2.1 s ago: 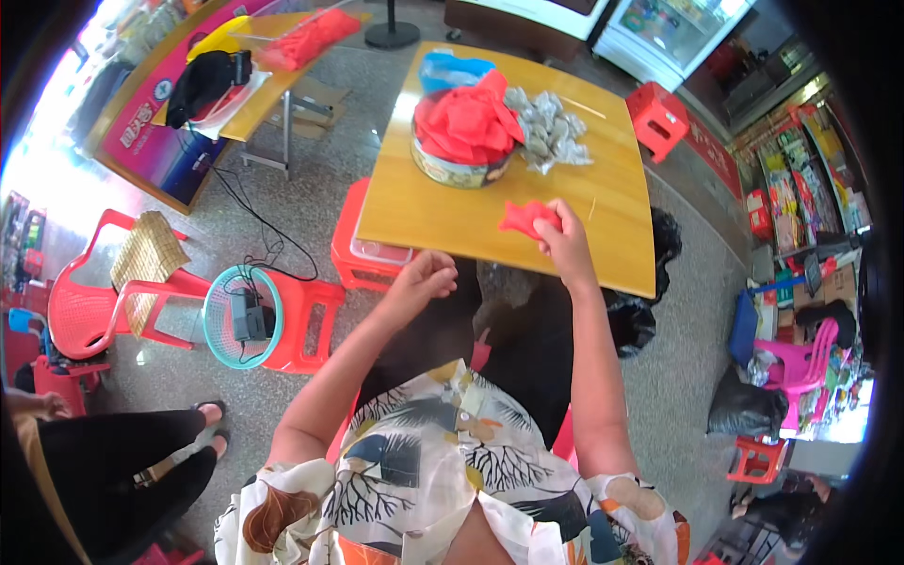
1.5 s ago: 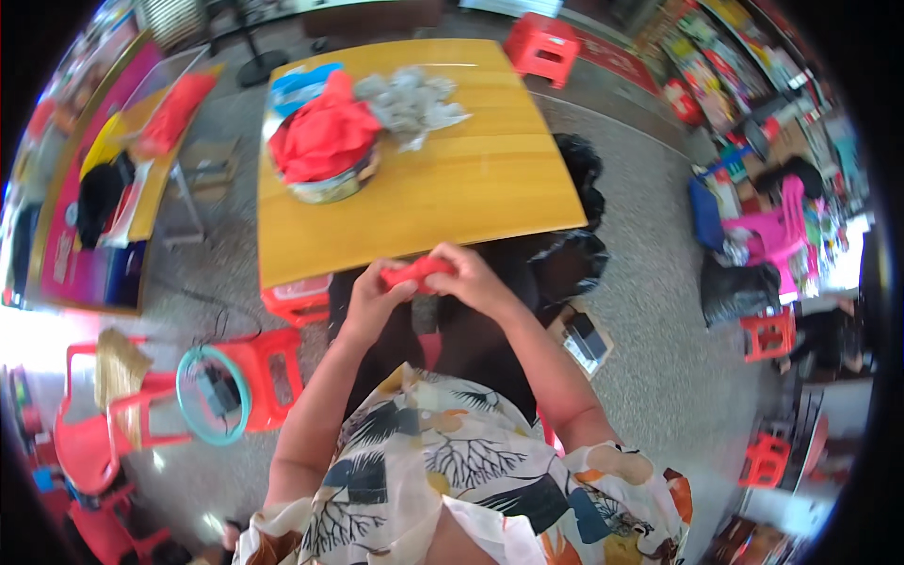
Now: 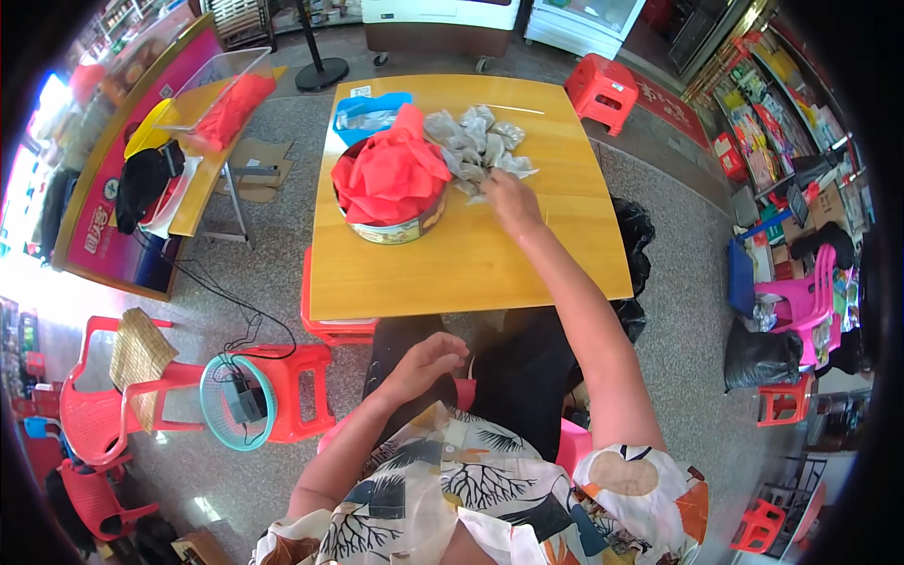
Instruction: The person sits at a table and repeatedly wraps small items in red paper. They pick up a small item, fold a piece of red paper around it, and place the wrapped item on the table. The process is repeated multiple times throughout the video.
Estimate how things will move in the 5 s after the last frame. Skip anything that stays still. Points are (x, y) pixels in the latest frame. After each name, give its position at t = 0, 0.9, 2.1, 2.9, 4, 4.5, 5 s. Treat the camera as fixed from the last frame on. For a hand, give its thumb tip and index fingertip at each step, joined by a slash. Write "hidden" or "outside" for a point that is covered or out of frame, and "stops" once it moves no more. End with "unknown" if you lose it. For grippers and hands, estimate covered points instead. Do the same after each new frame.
clear sachet with grey-green filling: (477, 188) (464, 263) (471, 267) (462, 259) (453, 253) (451, 286) (442, 287)
left hand: (456, 358)/(463, 349) (445, 269)/(445, 251) (441, 255)/(441, 253) (425, 243)/(424, 242) (418, 244)/(419, 243) (422, 286)/(422, 287) (418, 278)/(414, 280)
right hand: (486, 191)/(488, 182) (492, 270)/(491, 250) (496, 252)/(497, 255) (487, 238)/(490, 236) (485, 235)/(490, 234) (480, 278)/(483, 278) (444, 274)/(449, 261)

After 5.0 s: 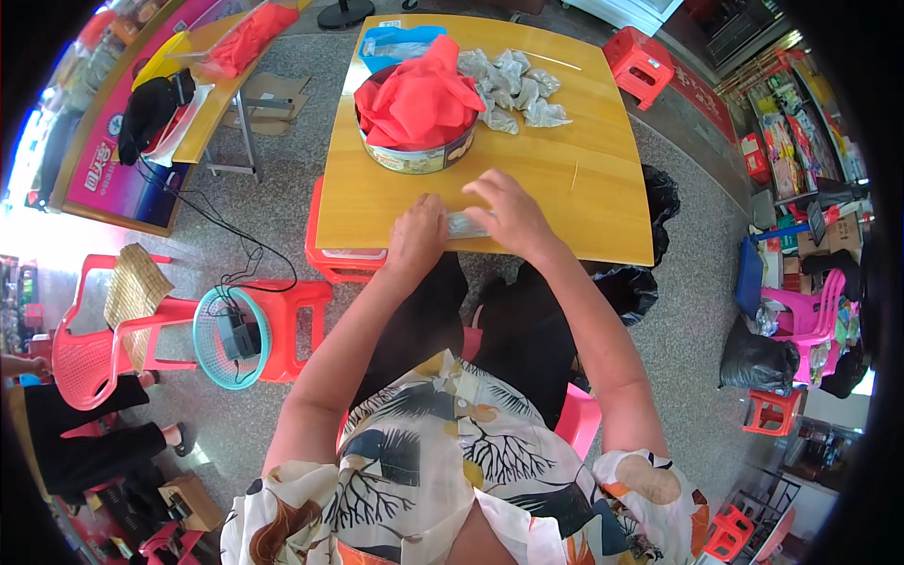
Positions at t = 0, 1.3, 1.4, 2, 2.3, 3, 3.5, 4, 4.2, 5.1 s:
clear sachet with grey-green filling: (465, 225) (508, 264) (501, 269) (508, 329) (495, 322) (476, 328) (484, 333) (493, 322) stops
small red paper pouch: hidden (472, 188) (475, 196) (473, 285) (467, 294) (434, 283) (450, 289) (461, 285) (461, 284) (467, 291)
left hand: (440, 213)/(436, 214) (460, 202)/(452, 175) (461, 217)/(456, 192) (448, 289)/(453, 281) (449, 308)/(443, 296) (428, 286)/(434, 278) (441, 284)/(447, 283) (465, 317)/(449, 299) (462, 309)/(454, 300) (458, 301)/(453, 298)
right hand: (470, 211)/(477, 198) (511, 253)/(511, 199) (497, 256)/(495, 205) (492, 317)/(490, 284) (483, 306)/(485, 287) (472, 307)/(468, 289) (469, 325)/(468, 292) (481, 301)/(471, 296) (477, 304)/(467, 302) (475, 307)/(470, 304)

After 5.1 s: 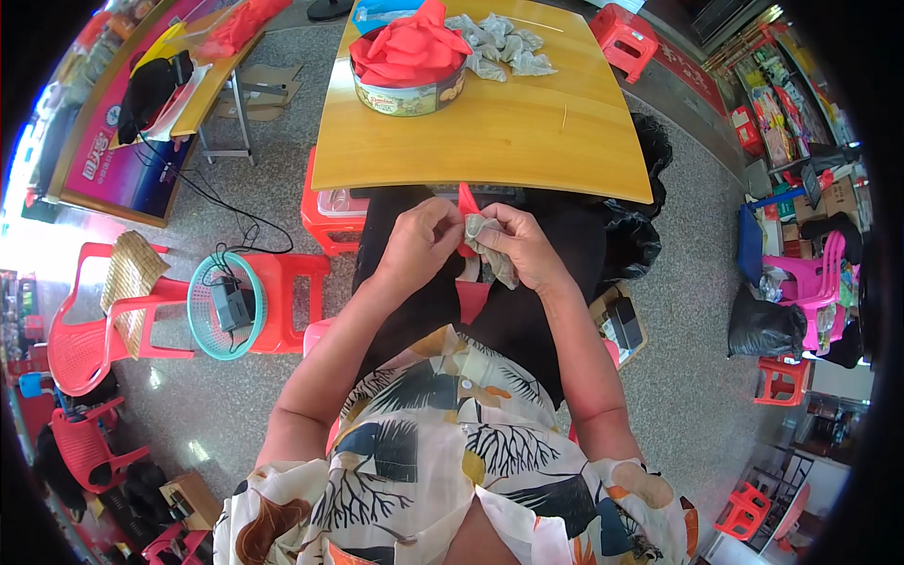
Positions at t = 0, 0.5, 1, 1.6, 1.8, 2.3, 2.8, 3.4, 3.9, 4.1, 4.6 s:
clear sachet with grey-green filling: (490, 249) (493, 261) (487, 252) (491, 255) (490, 255) (495, 269) (495, 272) (539, 268) (524, 265) hidden hidden
small red paper pouch: (466, 215) (477, 211) (469, 208) (475, 206) (467, 215) (473, 225) (470, 244) (500, 251) (498, 249) (502, 241) (488, 219)
left hand: (458, 226)/(453, 224) (461, 238)/(460, 235) (454, 243)/(444, 236) (462, 240)/(456, 235) (465, 253)/(462, 249) (478, 259)/(476, 256) (464, 234)/(479, 228) (498, 234)/(510, 232) (483, 225)/(504, 217) (488, 218)/(507, 206) (477, 214)/(494, 203)
right hand: (476, 229)/(470, 230) (471, 230)/(471, 228) (481, 214)/(475, 219) (480, 221)/(476, 219) (478, 224)/(476, 223) (475, 229)/(476, 225) (472, 239)/(481, 231) (509, 260)/(509, 261) (501, 248)/(501, 248) (506, 233)/(500, 230) (491, 219)/(491, 211)

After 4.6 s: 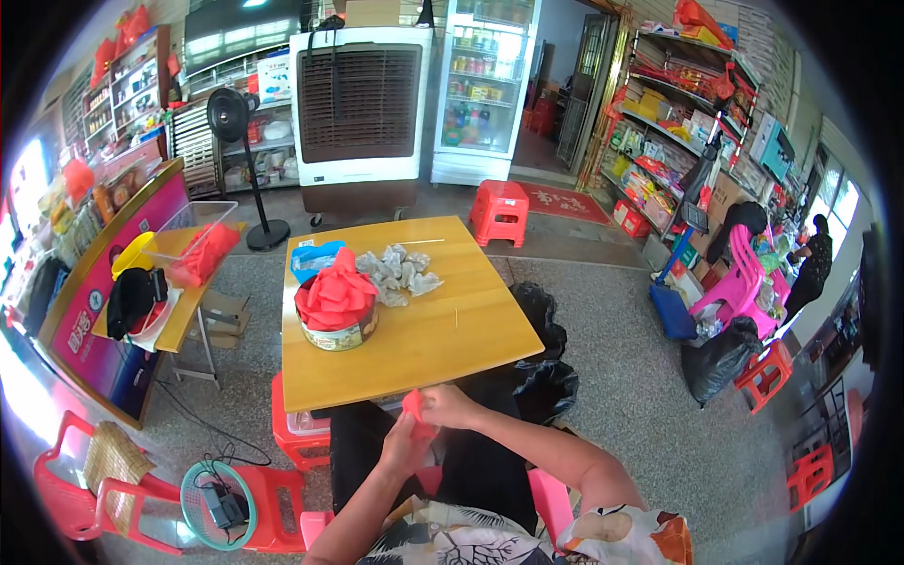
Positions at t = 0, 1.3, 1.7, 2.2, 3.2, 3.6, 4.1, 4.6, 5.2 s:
clear sachet with grey-green filling: hidden (428, 410) (418, 405) (420, 405) (415, 420) (409, 422) (401, 404) (417, 396) (402, 410)
small red paper pouch: (417, 412) (397, 409) (406, 418) (405, 409) (399, 405) (391, 405) (397, 418) (402, 409) (387, 419)
left hand: (407, 411)/(418, 400) (418, 418)/(409, 398) (428, 428)/(416, 402) (410, 418)/(394, 404) (399, 420)/(397, 420) (394, 418)/(392, 418) (390, 409)/(387, 403) (406, 418)/(394, 397) (396, 424)/(388, 407)
right hand: (418, 412)/(418, 407) (414, 409)/(408, 406) (412, 407)/(406, 404) (409, 401)/(407, 397) (404, 412)/(402, 404) (402, 411)/(399, 402) (399, 417)/(385, 393) (407, 407)/(408, 397) (400, 422)/(391, 401)

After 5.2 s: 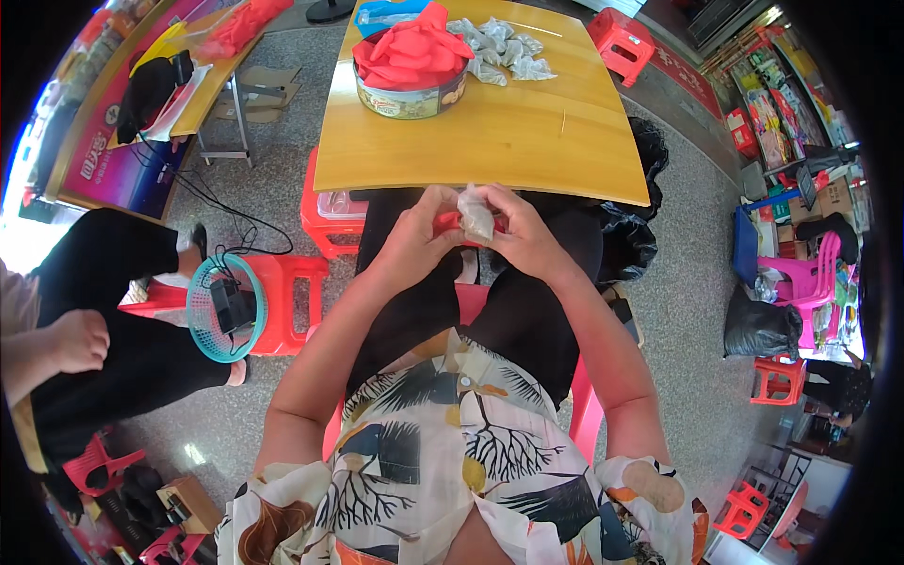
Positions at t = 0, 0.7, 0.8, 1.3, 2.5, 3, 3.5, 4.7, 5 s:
clear sachet with grey-green filling: (476, 215) (474, 220) (473, 227) (473, 232) (480, 228) (486, 227) (491, 217) (475, 239) (480, 248)
small red paper pouch: (452, 222) (450, 221) (447, 222) (450, 212) (454, 200) (464, 207) (465, 202) (463, 211) (480, 225)
left hand: (462, 231)/(458, 206) (452, 225)/(447, 226) (451, 226)/(448, 228) (450, 218)/(450, 223) (457, 210)/(458, 214) (464, 221)/(464, 225) (467, 214)/(467, 224) (459, 218)/(456, 227) (471, 235)/(467, 243)
right hand: (469, 230)/(465, 200) (476, 218)/(475, 204) (477, 223)/(473, 209) (475, 228)/(472, 215) (483, 235)/(474, 215) (481, 231)/(485, 209) (468, 227)/(480, 210) (477, 230)/(473, 214) (485, 232)/(488, 218)

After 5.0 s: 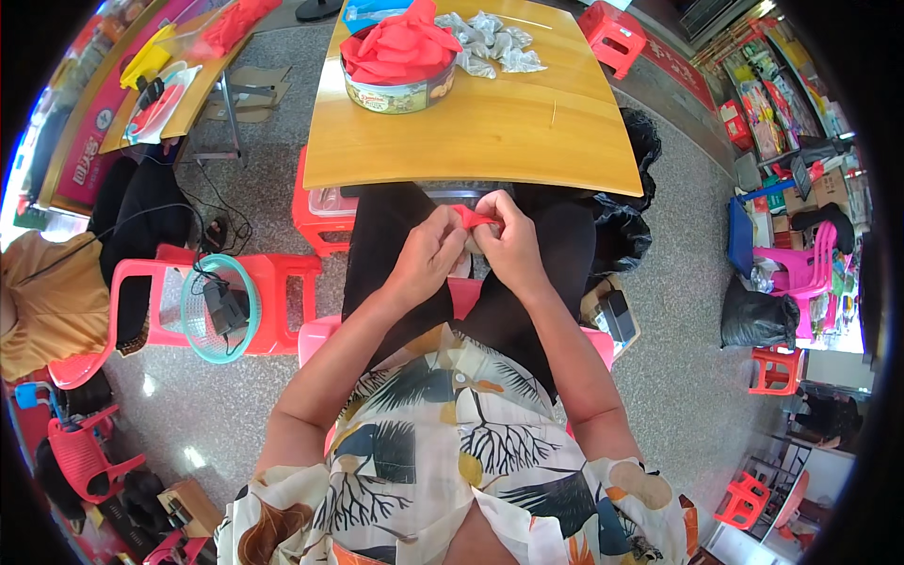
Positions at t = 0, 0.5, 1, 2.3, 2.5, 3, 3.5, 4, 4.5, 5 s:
clear sachet with grey-green filling: (472, 240) (460, 231) (455, 224) (479, 226) (477, 222) (473, 237) (465, 234) (476, 245) stops
small red paper pouch: (472, 218) (454, 208) (452, 216) (474, 215) (476, 243) (469, 229) (480, 233) (487, 247) stops
left hand: (463, 227)/(459, 236) (442, 209)/(444, 218) (440, 210)/(441, 217) (459, 225)/(458, 224) (455, 225)/(458, 221) (447, 232)/(462, 227) (459, 256)/(453, 242) (470, 274)/(458, 262) (463, 249)/(472, 241) (473, 262)/(474, 246)
right hand: (477, 224)/(480, 210) (467, 241)/(467, 217) (461, 230)/(465, 222) (467, 228)/(478, 214) (469, 226)/(469, 218) (470, 251)/(474, 226) (488, 255)/(485, 226) (482, 257)/(488, 236) stops

